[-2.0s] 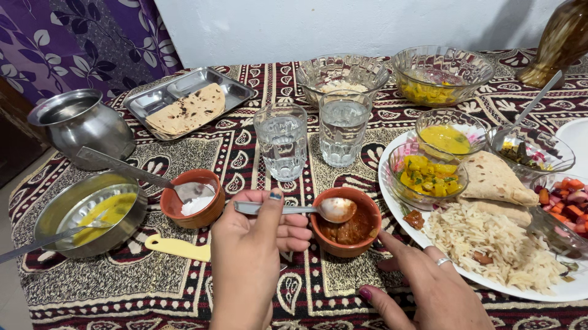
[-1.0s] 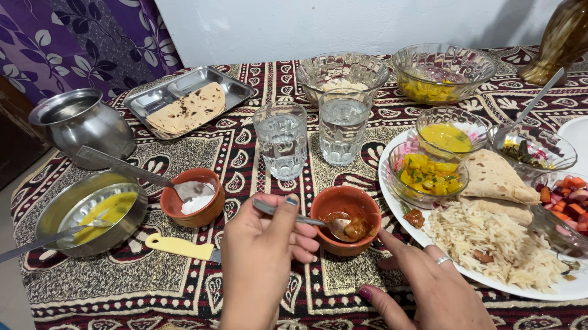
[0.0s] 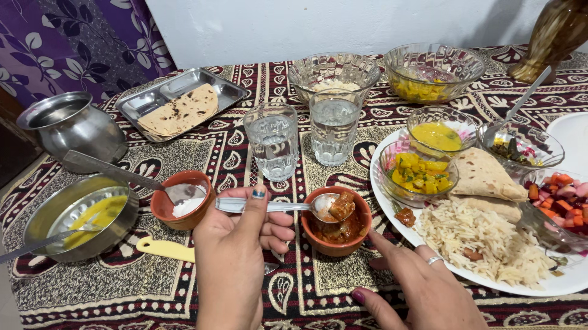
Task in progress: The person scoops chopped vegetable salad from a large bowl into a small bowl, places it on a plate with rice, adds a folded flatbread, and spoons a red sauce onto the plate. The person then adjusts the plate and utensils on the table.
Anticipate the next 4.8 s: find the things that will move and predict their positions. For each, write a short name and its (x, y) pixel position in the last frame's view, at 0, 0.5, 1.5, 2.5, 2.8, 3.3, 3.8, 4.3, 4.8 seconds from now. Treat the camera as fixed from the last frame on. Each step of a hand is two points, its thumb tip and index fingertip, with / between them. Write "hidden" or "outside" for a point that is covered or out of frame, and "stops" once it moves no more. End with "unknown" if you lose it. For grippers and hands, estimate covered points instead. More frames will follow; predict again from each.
small steel spoon: (289, 207) (291, 204) (319, 198) (436, 199) (440, 200) (431, 201) (424, 202) (322, 191) (289, 209)
left hand: (258, 192)/(266, 195) (257, 187)/(266, 193) (289, 185)/(294, 189) (435, 214)/(424, 208) (440, 217)/(430, 208) (432, 222)/(426, 209) (419, 211)/(409, 203) (304, 190)/(300, 189) (271, 200)/(265, 196)
right hand: (362, 296)/(378, 230) (362, 299)/(375, 232) (377, 312)/(378, 254) (409, 329)/(388, 307) outside/(386, 305) outside/(386, 306) outside/(380, 299) (386, 315)/(382, 267) (355, 276)/(373, 208)

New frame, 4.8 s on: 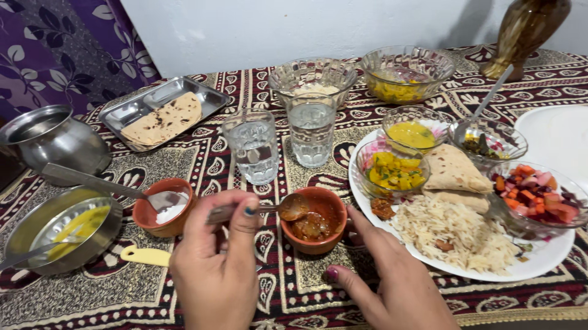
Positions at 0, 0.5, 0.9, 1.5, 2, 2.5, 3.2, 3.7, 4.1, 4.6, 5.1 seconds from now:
small steel spoon: (268, 209) (290, 215) (283, 211) (283, 209) (257, 212) (98, 168) (183, 98) (196, 108) stops
terracotta bowl of red sauce: (313, 221) (313, 221) (314, 219) (312, 218) (287, 221) (155, 165) (217, 110) (228, 114) stops
left hand: (250, 201)/(246, 197) (280, 197)/(276, 196) (320, 237)/(267, 188) (335, 253)/(282, 188) (310, 252)/(266, 194) (185, 183)/(124, 140) (228, 122)/(203, 100) (229, 134)/(225, 115) (172, 104)/(159, 87) (375, 229)/(367, 209) (401, 237)/(359, 203)
right hand: (339, 271)/(354, 205) (338, 269)/(352, 204) (342, 265)/(355, 202) (352, 256)/(360, 192) (333, 243)/(334, 179) (307, 237)/(308, 182) (313, 244)/(312, 194) (316, 243)/(315, 192) (333, 245)/(327, 190) outside outside

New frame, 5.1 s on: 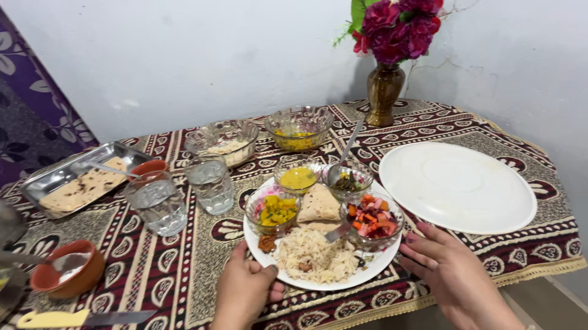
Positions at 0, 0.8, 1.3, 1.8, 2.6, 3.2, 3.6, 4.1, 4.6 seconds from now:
white plate of food: (322, 226) (322, 227) (320, 228) (308, 227) stops
glass of water: (158, 204) (158, 204) (158, 204) (158, 204) (150, 202) (137, 200) (104, 203) (110, 205) (110, 205)
left hand: (275, 264)/(248, 239) (260, 256)/(248, 236) (264, 264)/(241, 236) (225, 249)/(213, 233) (171, 225)/(110, 208) (158, 211)/(112, 199) (132, 211)/(79, 205) (145, 202)/(54, 207) (213, 196)/(150, 173)
right hand: (416, 234)/(414, 228) (415, 230)/(407, 225) (407, 249)/(404, 237) (399, 252)/(421, 205) (210, 310)/(187, 266) (212, 288)/(201, 244) (216, 288)/(207, 244) (224, 284)/(212, 242) (246, 298)/(236, 264)

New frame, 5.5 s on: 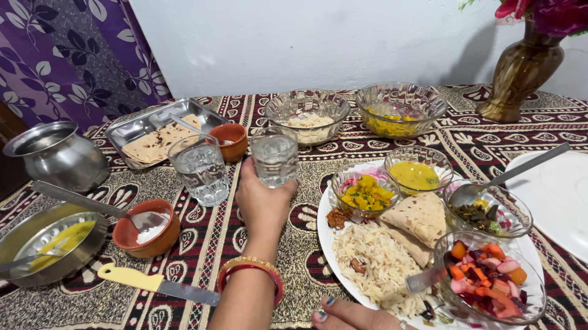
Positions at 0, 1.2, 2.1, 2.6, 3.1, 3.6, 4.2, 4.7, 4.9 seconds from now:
glass of water: (274, 159) (260, 163) stops
steel water pot: (60, 159) (60, 159) (60, 159) (63, 162) outside outside hidden hidden hidden
left hand: (292, 182)/(254, 159) (216, 229)/(216, 223) outside (33, 157)/(48, 155) outside outside unknown
right hand: outside/(324, 319) (264, 319)/(261, 266) (222, 284)/(241, 217) (255, 290)/(269, 229) (231, 285)/(248, 223) (217, 322)/(217, 257) outside outside unknown

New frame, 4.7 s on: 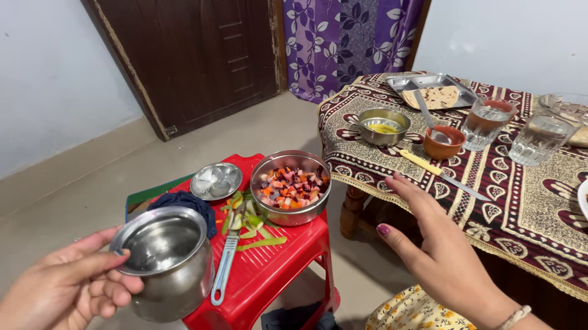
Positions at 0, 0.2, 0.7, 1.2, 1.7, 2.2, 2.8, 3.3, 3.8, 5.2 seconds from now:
steel water pot: (168, 261) (168, 257) (182, 240) (177, 235) hidden hidden hidden hidden hidden hidden
steel bowl of dal: (382, 126) (382, 126) (382, 126) (382, 126) (382, 126) (388, 125) (380, 106) (369, 97) stops
terracotta bowl of salt: (444, 143) (444, 143) (444, 143) (444, 143) (444, 143) (444, 143) (444, 143) (444, 143) (444, 143) (420, 107)
left hand: (111, 254)/(128, 234) (116, 260)/(130, 238) (134, 246)/(140, 230) unknown
right hand: (383, 231)/(391, 178) (383, 239)/(387, 183) (393, 246)/(397, 194) (457, 246)/(473, 202) (492, 220)/(518, 173) (482, 226)/(501, 179) (483, 221)/(500, 176) (483, 223)/(501, 175) (485, 223)/(507, 178) (484, 222)/(506, 175)

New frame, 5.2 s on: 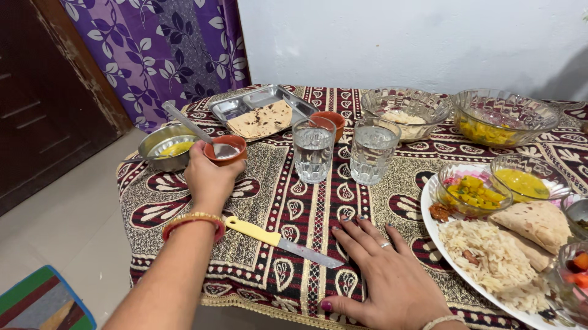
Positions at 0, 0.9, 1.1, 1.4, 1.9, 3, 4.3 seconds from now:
glass of water: (313, 150) (317, 145) (316, 143) (315, 146) (257, 156) (176, 185) (176, 185)
yellow-handled knife: (279, 241) (279, 241) (279, 241) (279, 241) (279, 241) (279, 241) outside
left hand: (245, 163)/(203, 143) (337, 164)/(285, 127) (339, 159)/(292, 128) (334, 163)/(299, 139) (283, 173)/(244, 146) (206, 221)/(164, 201) outside
right hand: (327, 300)/(337, 221) (330, 300)/(341, 221) (329, 300)/(343, 223) (330, 301)/(343, 223) (329, 302)/(340, 226) (326, 302)/(339, 227) outside/(277, 270)

